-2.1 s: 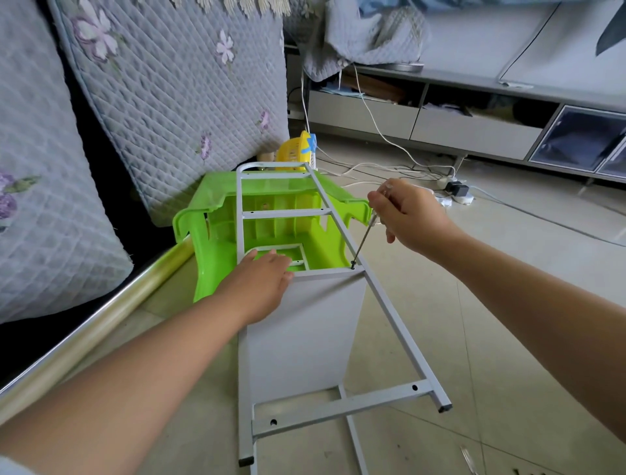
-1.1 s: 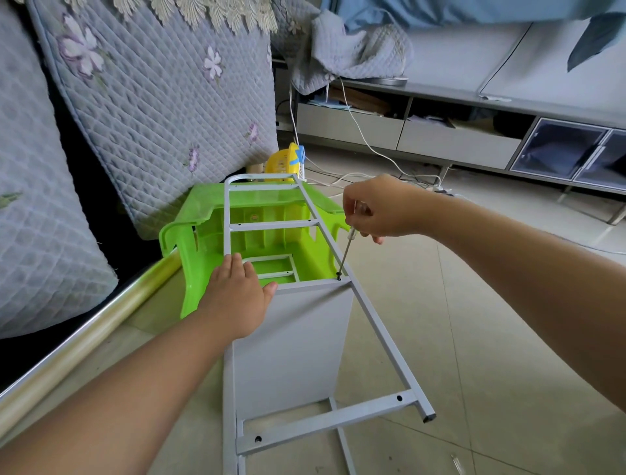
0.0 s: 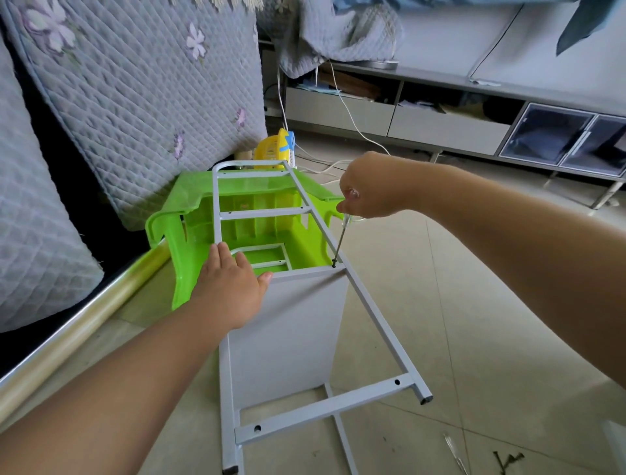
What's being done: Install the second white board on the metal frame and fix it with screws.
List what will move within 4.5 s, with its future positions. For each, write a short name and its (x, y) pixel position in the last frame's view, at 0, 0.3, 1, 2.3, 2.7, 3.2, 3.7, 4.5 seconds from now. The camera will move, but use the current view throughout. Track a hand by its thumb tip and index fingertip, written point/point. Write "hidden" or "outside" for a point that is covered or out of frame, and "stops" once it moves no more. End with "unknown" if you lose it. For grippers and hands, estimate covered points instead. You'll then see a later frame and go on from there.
right hand: (332, 200)/(352, 201) (338, 204)/(347, 207) (340, 212)/(333, 223) (334, 199)/(344, 204) (320, 202)/(332, 203) (326, 203)/(337, 202) (322, 203)/(335, 197) (327, 198)/(349, 210)

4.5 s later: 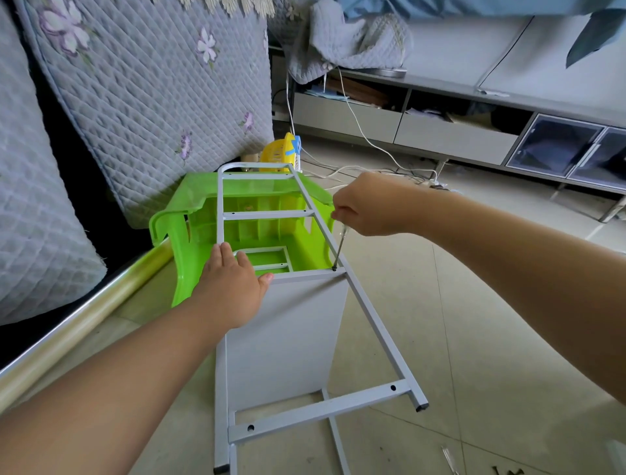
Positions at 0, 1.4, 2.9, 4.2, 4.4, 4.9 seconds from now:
clear-handled screwdriver: (345, 228) (346, 228) (348, 236) (346, 240) (348, 244) (351, 238)
right hand: (329, 202)/(351, 214) (337, 210)/(341, 210) (345, 226)/(346, 223) (348, 217)/(345, 221) (352, 225)/(348, 228) (351, 225)/(367, 232)

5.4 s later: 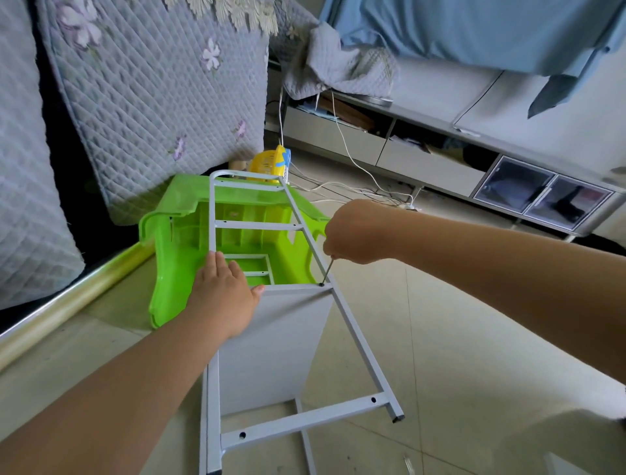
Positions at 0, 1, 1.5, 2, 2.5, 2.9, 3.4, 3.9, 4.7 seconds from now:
clear-handled screwdriver: (333, 260) (336, 256) (341, 258) (353, 267) (396, 382) outside (377, 466) stops
black screw: hidden hidden hidden hidden outside outside outside outside (411, 379)
left hand: (258, 280)/(226, 254) (256, 279)/(224, 252) (256, 277)/(227, 251) (253, 281)/(228, 257) (360, 307)/(338, 275) (355, 320)/(345, 287) (352, 321)/(337, 288) (356, 331)/(346, 291) (359, 308)/(348, 277)
right hand: (332, 242)/(331, 243) (335, 244)/(347, 245) (345, 243)/(351, 257) (360, 251)/(369, 265) (403, 388)/(402, 381) outside outside outside (407, 373)/(413, 373)

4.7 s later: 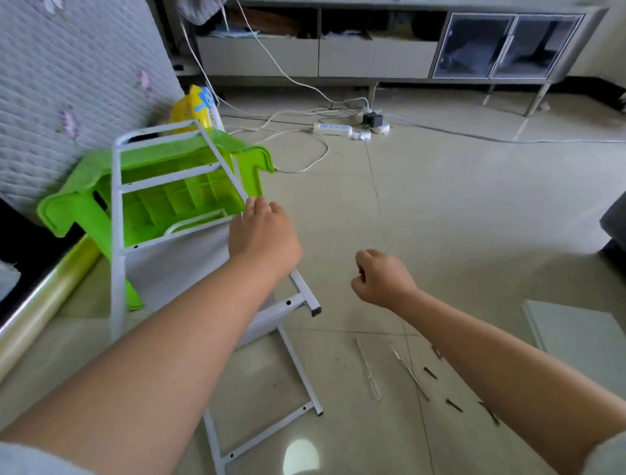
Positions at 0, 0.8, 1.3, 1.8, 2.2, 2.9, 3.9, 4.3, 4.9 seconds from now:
black screw: (362, 275) (197, 203) (197, 219) (172, 231) (178, 230) (150, 227) (134, 245) stops
white metal frame: (184, 232) (184, 234) (189, 233) (177, 237) (177, 239) (183, 237) (183, 240) (186, 244) (179, 245)
left hand: (281, 225)/(266, 199) (113, 253)/(125, 246) (136, 246)/(125, 222) (125, 252)/(136, 239) (118, 257)/(111, 266) (136, 263)/(124, 222) (138, 265)/(119, 222) stops
right hand: (359, 272)/(364, 270) (203, 199)/(210, 206) (201, 214)/(209, 218) (176, 224)/(187, 231) (185, 223)/(192, 231) (155, 210)/(152, 216) (130, 234)/(135, 238) (132, 237)/(141, 243) (134, 236)/(141, 246)

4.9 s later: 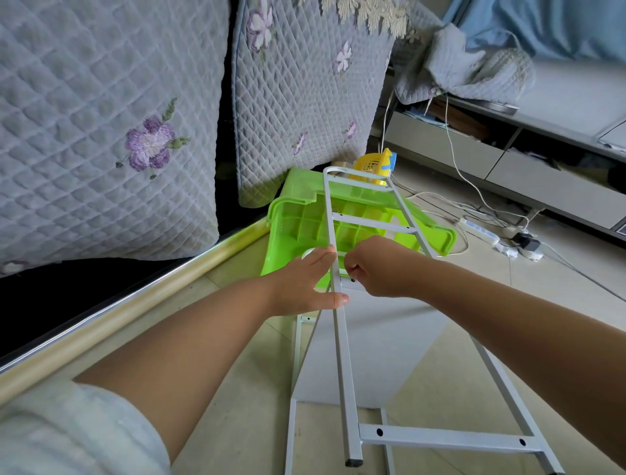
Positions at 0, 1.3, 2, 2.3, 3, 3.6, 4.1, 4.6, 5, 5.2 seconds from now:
left hand: (349, 296)/(341, 245) (347, 298)/(337, 247) (347, 297)/(337, 246) (348, 296)/(338, 247) (464, 317)/(448, 280) (468, 325)/(455, 286) stops
right hand: (354, 267)/(353, 277) (348, 272)/(363, 277) (351, 266)/(345, 266) (348, 269)/(356, 275) (518, 388)/(500, 384) outside outside outside outside outside

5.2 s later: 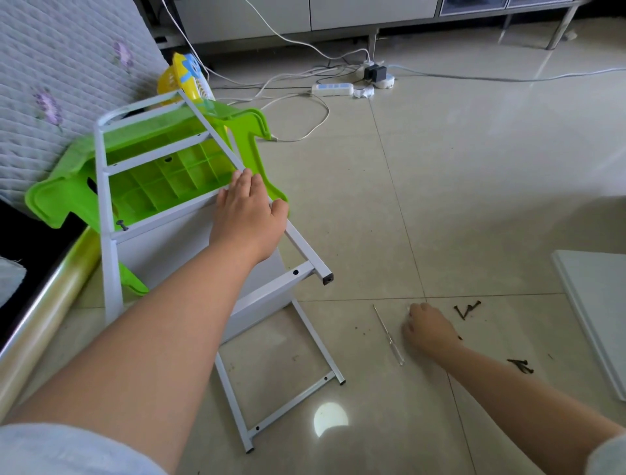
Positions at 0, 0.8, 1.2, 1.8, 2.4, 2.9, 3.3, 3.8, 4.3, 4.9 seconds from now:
clear-handled screwdriver: (389, 337) (317, 169) (148, 139) (70, 156) (57, 164) (67, 162) (69, 157) (70, 163) (48, 170) (35, 173)
clear-handled screwdriver: (409, 322) (416, 333) (416, 333) hidden hidden hidden hidden hidden hidden hidden
white metal frame: (178, 210) (201, 200) (187, 207) stops
left hand: (269, 196)/(251, 168) (208, 202)/(187, 154) (134, 246)/(111, 205) (128, 245)/(105, 213) (126, 246)/(104, 214) (125, 246)/(106, 214) (126, 247)/(108, 215) (126, 247)/(107, 215) (117, 248)/(106, 216) (127, 250)/(112, 209)
right hand: (409, 320)/(413, 315) (322, 174)/(321, 172) (170, 129)/(163, 120) (81, 119)/(61, 98) (71, 129)/(48, 113) (74, 129)/(61, 109) (80, 123)/(75, 107) (75, 130)/(72, 111) (42, 134)/(49, 122) (23, 150)/(49, 153)

